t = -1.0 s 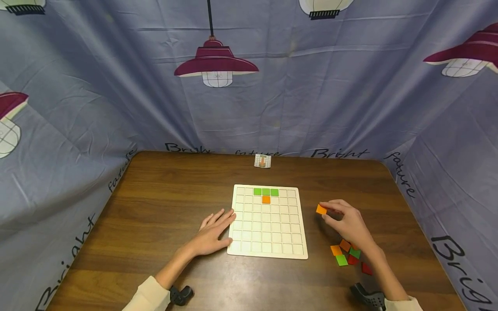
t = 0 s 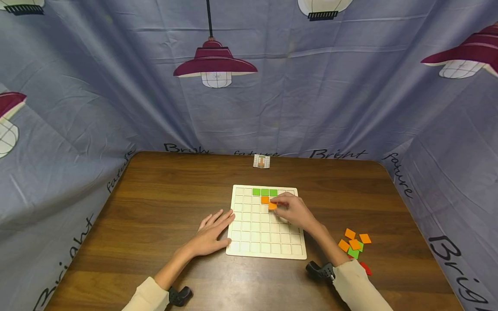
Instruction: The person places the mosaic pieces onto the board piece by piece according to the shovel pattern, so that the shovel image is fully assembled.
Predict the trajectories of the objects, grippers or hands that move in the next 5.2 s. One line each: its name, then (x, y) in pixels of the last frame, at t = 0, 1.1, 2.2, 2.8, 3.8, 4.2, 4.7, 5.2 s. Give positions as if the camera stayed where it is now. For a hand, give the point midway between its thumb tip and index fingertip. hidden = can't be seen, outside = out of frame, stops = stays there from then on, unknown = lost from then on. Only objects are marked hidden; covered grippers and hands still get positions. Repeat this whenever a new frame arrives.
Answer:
orange square tile: (365, 238) (365, 238) (365, 238) hidden (365, 237) (366, 236) (351, 223) (304, 213)
right hand: (278, 206) (269, 209) (299, 213) (347, 225) (368, 239) (369, 237) (354, 224) (308, 214)

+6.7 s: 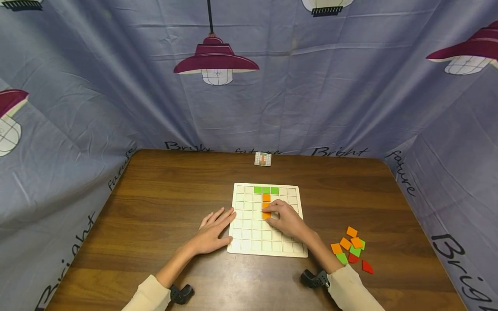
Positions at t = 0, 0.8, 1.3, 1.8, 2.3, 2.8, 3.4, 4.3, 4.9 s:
orange square tile: (352, 232) (352, 232) (352, 231) (352, 231) (353, 230) (353, 228) (331, 217) (270, 222) (267, 224)
right hand: (269, 216) (310, 216) (348, 222) (357, 228) (355, 230) (356, 230) (334, 217) (273, 223) (269, 225)

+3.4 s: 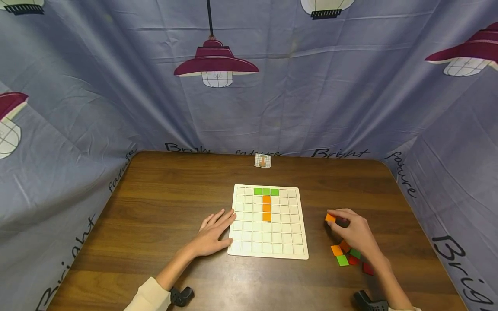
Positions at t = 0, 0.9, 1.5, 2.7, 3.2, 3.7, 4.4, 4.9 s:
orange square tile: (331, 219) (270, 224) stops
orange square tile: (357, 244) (357, 244) (357, 244) (357, 244) (357, 244) (357, 242) (356, 238) (325, 229)
right hand: (334, 219) (273, 224) (270, 226) (319, 227) (361, 238) (363, 241) (361, 240) (330, 231)

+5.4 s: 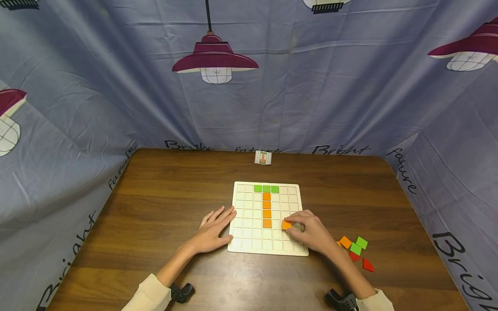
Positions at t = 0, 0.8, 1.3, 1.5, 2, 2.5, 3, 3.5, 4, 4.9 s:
orange square tile: (345, 242) (345, 242) (345, 242) (345, 242) (345, 242) (345, 242) (345, 240) (345, 241) (345, 238) (298, 220)
right hand: (292, 227) (281, 225) (283, 224) (291, 224) (339, 229) (357, 239) (351, 240) (350, 242) (350, 241) (302, 222)

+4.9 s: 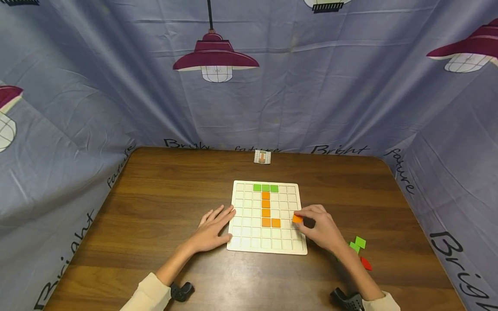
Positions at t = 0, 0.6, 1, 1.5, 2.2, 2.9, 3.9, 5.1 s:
orange square tile: (297, 219) (263, 220) (258, 221) stops
green square tile: (360, 242) (360, 242) (360, 242) (360, 242) (360, 242) (360, 242) (361, 243) (331, 227)
right hand: (301, 221) (268, 221) (261, 221) (260, 223) (296, 219) (357, 229) (367, 244) (337, 230)

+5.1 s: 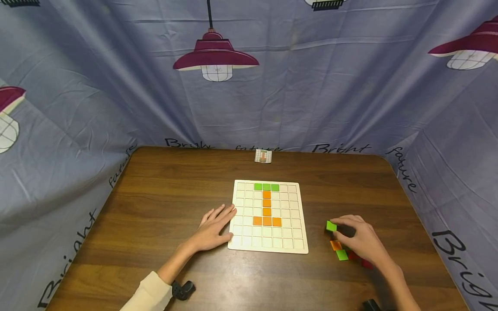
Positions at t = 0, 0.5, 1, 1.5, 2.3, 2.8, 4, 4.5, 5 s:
green square tile: (331, 226) (293, 228) (281, 231) stops
orange square tile: (336, 245) (336, 245) (336, 245) (336, 245) (336, 245) (336, 245) (335, 242) (336, 240) (313, 232)
right hand: (338, 229) (300, 230) (286, 234) (285, 234) (305, 232) (345, 239) (340, 244) (341, 242) (318, 234)

